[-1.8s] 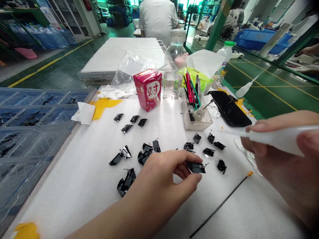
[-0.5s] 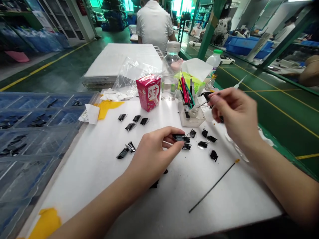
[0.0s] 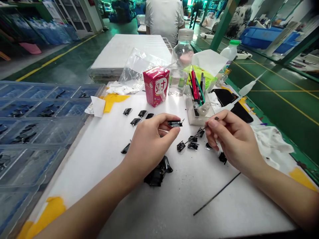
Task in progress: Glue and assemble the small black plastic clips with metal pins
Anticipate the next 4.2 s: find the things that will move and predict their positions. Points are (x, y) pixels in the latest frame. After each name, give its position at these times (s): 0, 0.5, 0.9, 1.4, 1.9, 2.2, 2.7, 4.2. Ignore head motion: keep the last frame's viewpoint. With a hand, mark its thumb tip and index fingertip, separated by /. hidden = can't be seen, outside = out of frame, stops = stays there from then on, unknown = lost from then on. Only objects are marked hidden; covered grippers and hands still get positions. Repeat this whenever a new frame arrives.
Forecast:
black plastic clip with metal pin: (175, 123) (177, 125) (177, 125) (178, 126) (174, 123) (175, 124) (178, 125) (198, 143)
short thin applicator stick: (200, 131) (199, 131) (203, 129) (232, 97) (208, 99) stops
left hand: (179, 127)/(180, 122) (179, 130)/(182, 124) (180, 130)/(182, 125) (182, 131)/(184, 125) (178, 127)/(180, 121) (179, 129)/(182, 123) (183, 130)/(186, 124) (190, 147)/(202, 138)
right hand: (208, 121)/(211, 128) (208, 120)/(212, 127) (213, 117)/(216, 124) (241, 95)/(250, 96) (193, 150)/(185, 138) (189, 151)/(176, 138) (185, 147)/(177, 145) unknown

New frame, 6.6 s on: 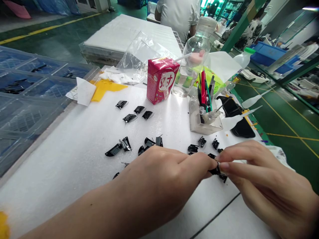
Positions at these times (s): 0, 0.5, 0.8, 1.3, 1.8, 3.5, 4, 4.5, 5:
black plastic clip with metal pin: (215, 170) (222, 172) (222, 171) (213, 167) (219, 174) (206, 160) (205, 151) (202, 155) (206, 162)
small black plastic clip piece: (218, 169) (224, 172) (225, 173) (216, 167) (221, 174) hidden hidden hidden hidden
long black rod with yellow tip: (219, 212) (219, 212) (219, 212) (219, 212) (219, 212) (219, 212) (219, 212) (203, 230) (248, 188)
right hand: (232, 168)/(218, 174) (233, 169)/(220, 176) (238, 170)/(225, 177) (213, 170)/(206, 166) (215, 173)/(206, 174) unknown

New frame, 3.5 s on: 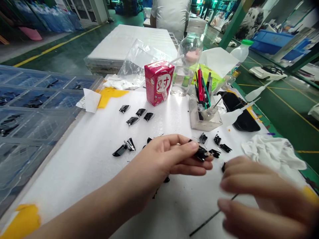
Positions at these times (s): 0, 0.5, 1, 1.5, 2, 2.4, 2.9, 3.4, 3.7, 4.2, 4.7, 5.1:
black plastic clip with metal pin: (200, 153) (200, 145) (197, 149) (203, 156) (208, 164) (207, 163) (207, 164) (205, 165) (208, 168) (202, 155) stops
long black rod with yellow tip: (210, 218) (210, 218) (206, 221) (250, 178) (224, 167) (222, 162) hidden hidden hidden (231, 194) (224, 173) (220, 160)
left hand: (213, 144)/(205, 157) (209, 145)/(205, 150) (195, 140)/(207, 152) (211, 166)/(208, 160) (212, 168)/(216, 172) (208, 175)/(209, 184) (209, 175)/(211, 189) (201, 173)/(198, 187) (207, 178)/(205, 193) (207, 162)/(206, 161) (206, 164)/(207, 167) (207, 166)/(206, 169)

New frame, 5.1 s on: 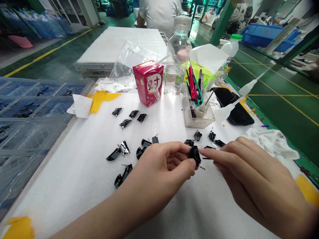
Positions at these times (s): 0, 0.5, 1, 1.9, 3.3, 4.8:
black plastic clip with metal pin: (194, 155) (195, 156) (197, 158) (199, 163) (199, 163) (203, 158)
long black rod with yellow tip: (207, 159) (204, 159) (212, 153) hidden hidden hidden
left hand: (199, 164)/(198, 168) (200, 165)/(201, 167) (202, 169)/(202, 169) (203, 177)/(206, 185) (203, 176)/(203, 184) (209, 167)/(202, 168)
right hand: (219, 161)/(202, 156) (214, 162)/(204, 167) (217, 154)/(211, 159) (211, 160)/(205, 167) (211, 165)/(198, 159) (236, 160)/(231, 160)

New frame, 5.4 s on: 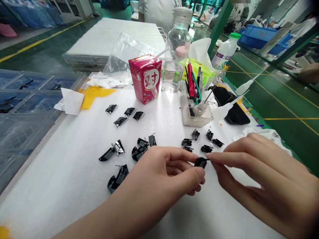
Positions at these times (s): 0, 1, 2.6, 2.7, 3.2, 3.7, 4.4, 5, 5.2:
black plastic clip with metal pin: (200, 163) (199, 164) (199, 156) (198, 158) (209, 169) (209, 179) (213, 176) stops
long black rod with yellow tip: (207, 160) hidden (219, 202) stops
white wiping cloth: (264, 137) (264, 137) (255, 156) (255, 154) (250, 169) (239, 200) (238, 194) (242, 194) (272, 197)
left hand: (210, 182)/(205, 163) (207, 173)/(215, 177) (201, 155)/(200, 160) (202, 156)/(200, 161) (214, 179)/(215, 187) (211, 179)/(214, 207) (211, 175)/(219, 193) (209, 178)/(223, 197) (209, 174)/(217, 189)
right hand: (219, 160)/(209, 164) (212, 163)/(201, 161) (249, 135)/(258, 145) (249, 136)/(259, 146) unknown

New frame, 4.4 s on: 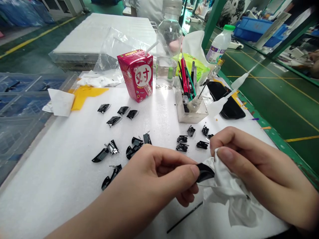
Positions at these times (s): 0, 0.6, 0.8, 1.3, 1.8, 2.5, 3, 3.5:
black plastic clip with metal pin: (205, 173) (205, 173) (206, 171) (197, 167) (130, 108) (127, 115) (129, 110) (129, 110)
white wiping cloth: (230, 189) (233, 190) (263, 191) (278, 147) stops
black plastic clip with metal pin: (147, 139) (147, 139) (147, 139) (147, 139) (147, 139) (147, 139) (148, 146) (188, 145)
left hand: (203, 171)/(211, 190) (202, 175)/(215, 193) (202, 171)/(210, 185) (198, 168)/(195, 165) (135, 101)/(135, 114) (121, 118)/(126, 118) (137, 141)/(145, 146) (181, 146)/(175, 151)
right hand: (217, 150)/(216, 163) (210, 156)/(215, 158) (234, 145)/(239, 155) (224, 141)/(218, 142) (204, 161)/(196, 164) (207, 157)/(200, 162) (221, 129)/(215, 137) (207, 106)/(209, 105)

